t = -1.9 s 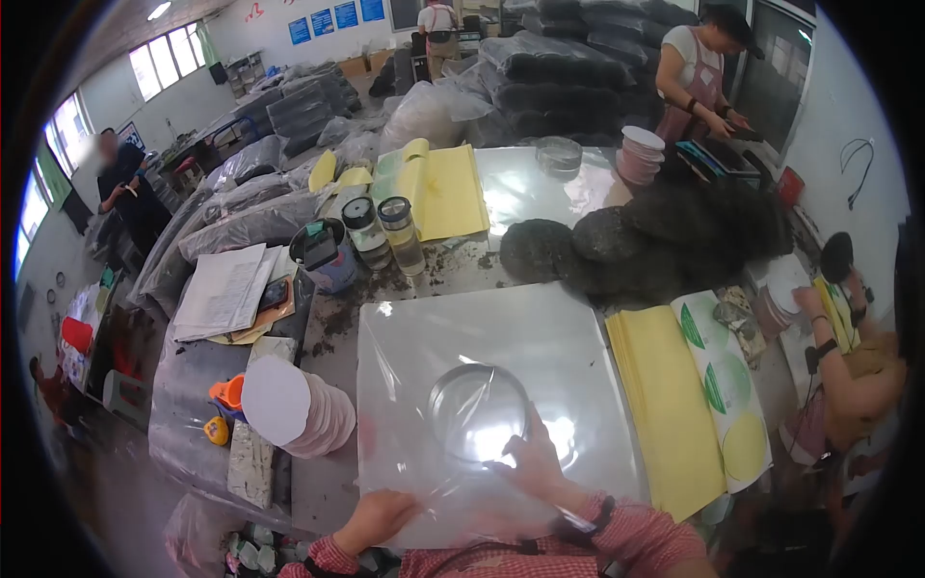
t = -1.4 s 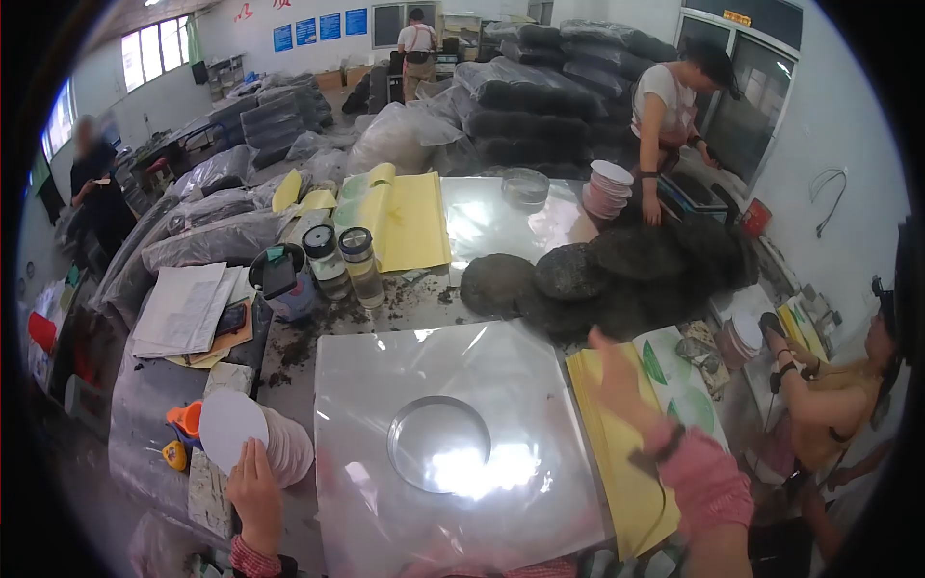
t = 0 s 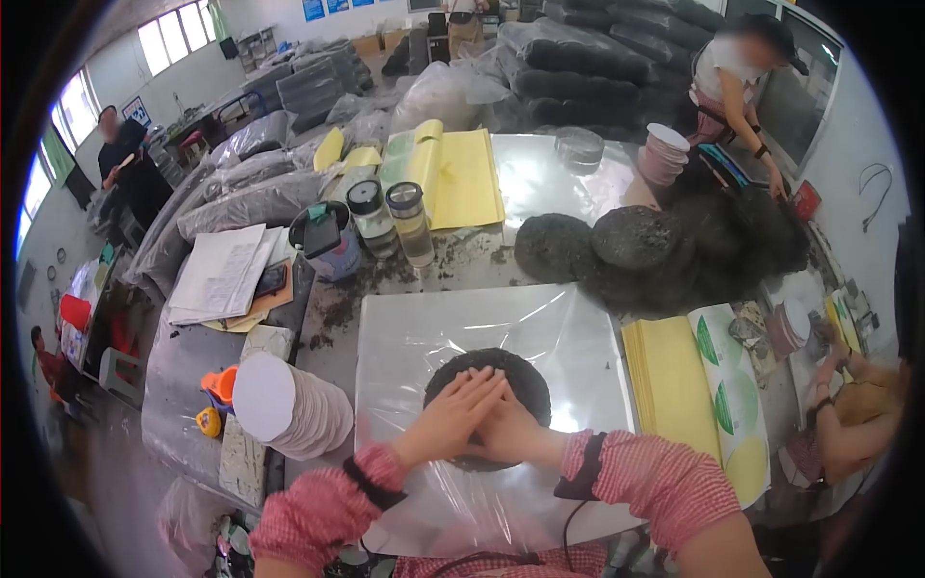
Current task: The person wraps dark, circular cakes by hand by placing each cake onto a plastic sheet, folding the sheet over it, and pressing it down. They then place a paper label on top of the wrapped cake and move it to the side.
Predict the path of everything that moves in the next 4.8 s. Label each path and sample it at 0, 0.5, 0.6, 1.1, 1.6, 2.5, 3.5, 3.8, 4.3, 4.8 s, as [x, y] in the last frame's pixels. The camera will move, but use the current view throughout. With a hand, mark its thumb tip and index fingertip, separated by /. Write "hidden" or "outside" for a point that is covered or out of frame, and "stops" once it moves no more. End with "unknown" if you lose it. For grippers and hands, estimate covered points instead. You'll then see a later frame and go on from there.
dark round cake: [487, 406] [484, 410] [486, 410] [486, 411] [486, 418] [496, 429] [492, 431] [491, 431] [497, 434] [498, 434]
clear plastic sheet: [487, 415] [487, 415] [487, 415] [504, 415] [491, 413] [498, 422] [493, 431] [492, 432] [499, 435] [500, 434]
round green and white label: hidden hidden hidden hidden hidden hidden [753, 407] [753, 407] [760, 400] [786, 441]
left hand: [480, 424]/[495, 379] [490, 434]/[511, 392] [484, 413]/[507, 385] [481, 557]/[498, 533] [506, 480]/[472, 425] [504, 439]/[496, 405] [520, 464]/[510, 415] stops
right hand: [461, 445]/[456, 392] [461, 444]/[452, 413] [462, 449]/[458, 413] [461, 447]/[448, 397] [566, 411]/[604, 376] [516, 446]/[509, 431] [507, 441]/[506, 430] [507, 435]/[507, 428] [719, 421]/[726, 405] [783, 445]/[780, 440]

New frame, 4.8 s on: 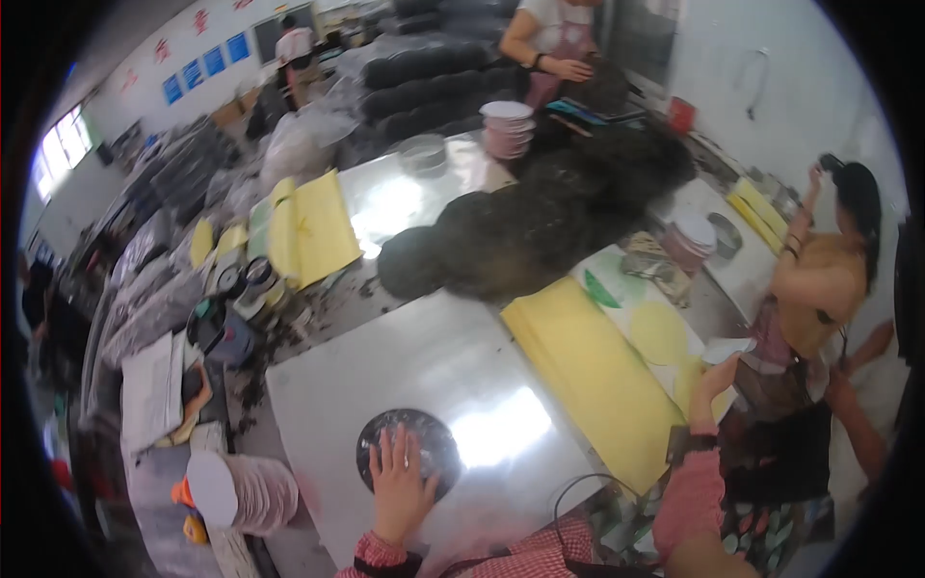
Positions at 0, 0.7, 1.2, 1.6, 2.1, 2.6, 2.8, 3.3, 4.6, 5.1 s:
round metal ring mold: [409, 455] [409, 455] [453, 480] [420, 508] [415, 576] [393, 483] [386, 444] stops
dark round cake: hidden hidden hidden hidden hidden hidden hidden [536, 242] [383, 430] [376, 443]
round green and white label: [727, 350] [383, 461] [381, 466] hidden hidden hidden hidden hidden hidden hidden
left hand: [438, 474]/[411, 437] [392, 472]/[387, 449] [421, 504]/[403, 469] [390, 572]/[381, 562] [380, 577]/[379, 567] [388, 575]/[389, 569] [342, 544]/[341, 535] [238, 512]/[225, 490] [407, 449]/[414, 401] [310, 483]/[297, 473]
right hand: [730, 352]/[725, 348] [392, 472]/[378, 429] [404, 447]/[401, 403] [448, 521]/[440, 493] [462, 569]/[439, 532] [443, 520]/[440, 491] [457, 499]/[450, 473] [544, 278]/[535, 236] [398, 462]/[372, 434] [492, 410]/[514, 370]

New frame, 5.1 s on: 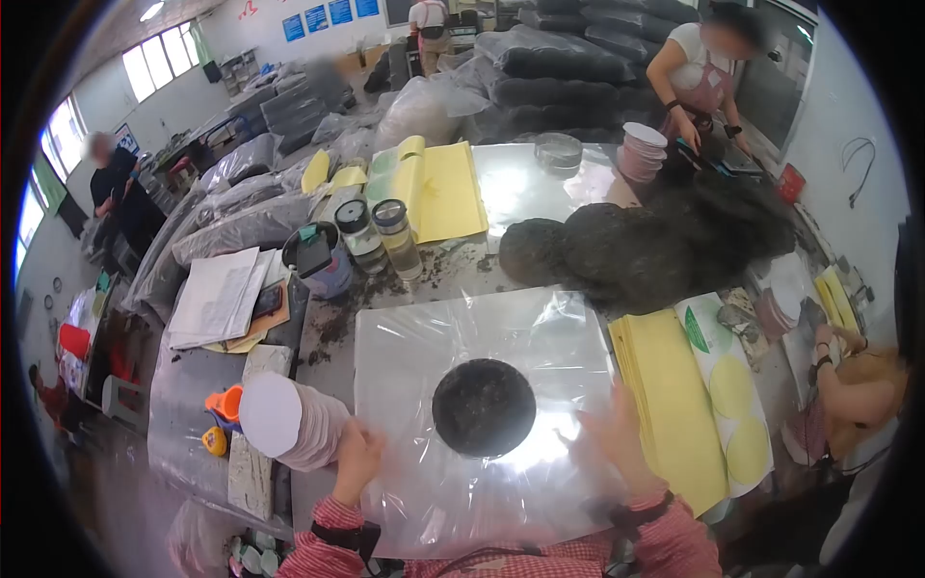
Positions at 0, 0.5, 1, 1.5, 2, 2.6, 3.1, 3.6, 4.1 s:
round metal ring mold: [484, 407] [484, 407] [484, 407] [484, 407] [484, 407] [484, 407] [484, 407] [568, 459] [486, 483]
dark round cake: [484, 407] [484, 407] [510, 424] [525, 422] [523, 422] [515, 426] [525, 427] [513, 437] hidden
clear plastic sheet: [484, 416] [498, 416] [493, 412] [499, 428] [502, 429] [503, 429] [506, 429] [497, 435] hidden
round green and white label: hidden hidden hidden hidden hidden [586, 409] [508, 427] [500, 434] hidden
left hand: [372, 433]/[362, 420] [454, 468]/[438, 438] [474, 423]/[452, 387] [500, 429]/[476, 399] [526, 452]/[517, 408] [527, 447]/[519, 408] [527, 457]/[521, 415] [510, 476]/[515, 441] [402, 535]/[395, 529]
right hand: [581, 412]/[614, 380] [560, 455]/[573, 405] [500, 417]/[493, 391] [496, 428]/[485, 410] [669, 369]/[671, 358] [582, 435]/[586, 428] [496, 442]/[501, 391] [495, 463]/[489, 415] [505, 502]/[501, 471]

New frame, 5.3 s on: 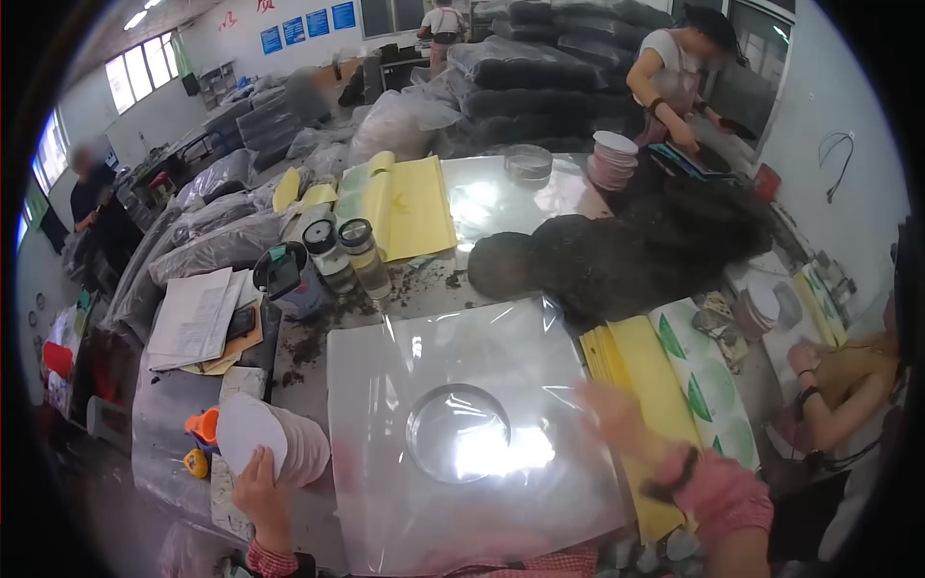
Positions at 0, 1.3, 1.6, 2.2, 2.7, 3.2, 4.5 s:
clear plastic sheet: [465, 433] [465, 433] [465, 433] [462, 432] [456, 415] [466, 432] [464, 434]
round green and white label: hidden hidden hidden [732, 449] [732, 449] [732, 449] [464, 434]
left hand: [271, 471]/[262, 450] [457, 454]/[478, 404] [455, 447]/[476, 407] [397, 470]/[375, 438] [423, 434]/[398, 401] [460, 448]/[458, 414] [486, 467]/[482, 433]
right hand: [586, 413]/[575, 389] [441, 460]/[418, 419] [444, 465]/[435, 432] [558, 464]/[585, 402] [467, 440]/[459, 421] [463, 443]/[451, 424] [478, 482]/[482, 423]

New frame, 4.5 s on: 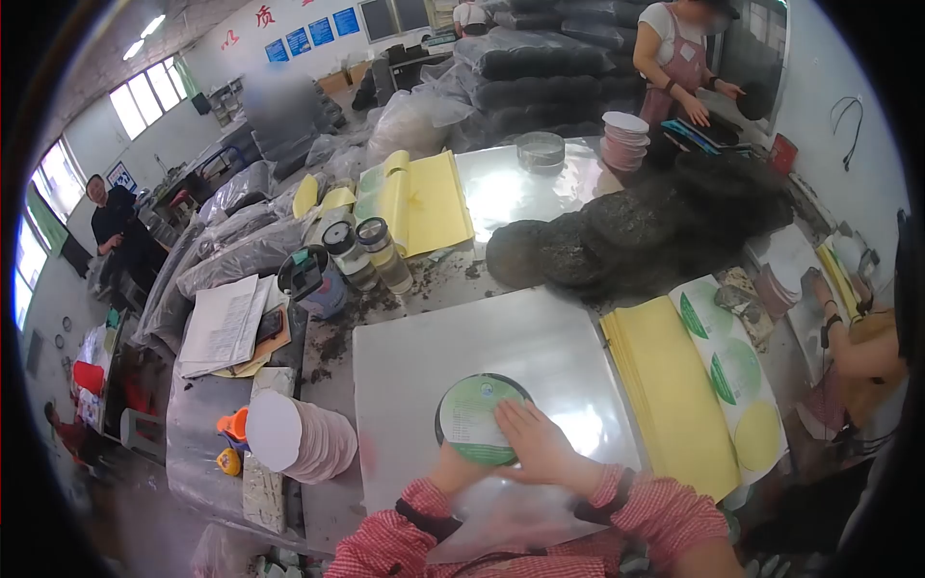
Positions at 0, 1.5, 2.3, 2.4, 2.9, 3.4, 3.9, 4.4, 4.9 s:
round metal ring mold: [486, 420] [592, 451] [527, 450] [529, 449] [433, 513] [477, 417] stops
dark round cake: [486, 420] [457, 407] hidden hidden hidden hidden hidden hidden hidden
dark round cake: hidden hidden hidden hidden hidden hidden [588, 247] [555, 333] [482, 420]
clear plastic sheet: [486, 420] [454, 408] hidden hidden hidden hidden hidden hidden hidden
white paper disc: hidden hidden [274, 429] [274, 429] [274, 429] [275, 427] [427, 408] [274, 426] [272, 428]
left hand: [507, 453]/[502, 418] [447, 458]/[439, 428] outside/[366, 571] [406, 560]/[396, 549] [387, 524]/[387, 520] [299, 460]/[284, 441] [429, 462]/[435, 451] [293, 457]/[287, 446] [438, 430]/[414, 405]
right hand: [498, 468]/[501, 408] [643, 429]/[642, 417] [554, 499]/[561, 455] [555, 491]/[564, 468] [474, 537]/[472, 525] [579, 526]/[565, 507] [600, 248]/[588, 228] [601, 341]/[591, 334] [515, 475]/[497, 452]

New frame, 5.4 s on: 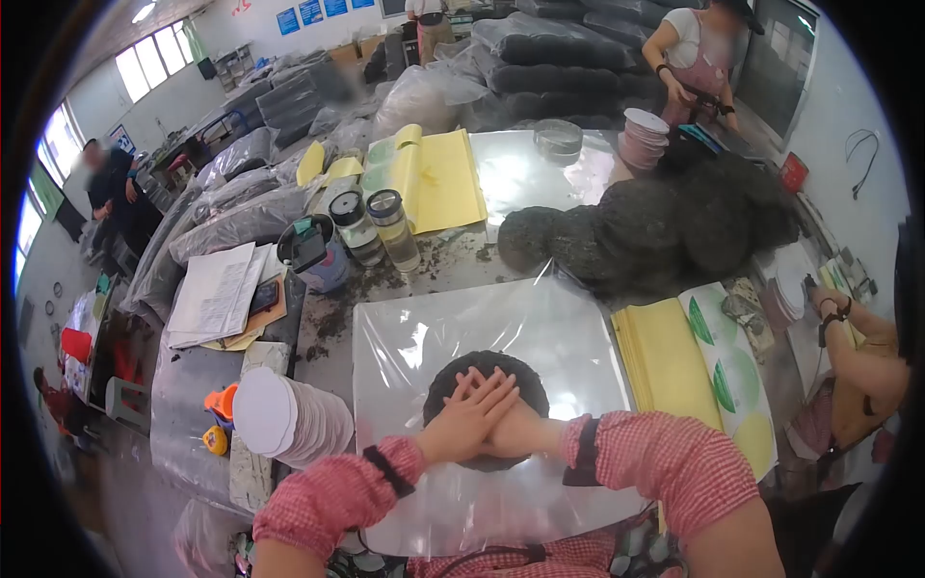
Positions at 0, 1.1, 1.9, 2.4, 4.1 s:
round green and white label: hidden [738, 382] [738, 382] [738, 382] [789, 413]
left hand: [494, 438]/[514, 393] [374, 453]/[352, 436] [490, 439]/[478, 431] [515, 429]/[504, 397] [501, 434]/[492, 388]
right hand: [467, 447]/[452, 396] [662, 384]/[664, 363] [529, 392]/[558, 352] [553, 367]/[552, 352] [772, 410]/[779, 406]

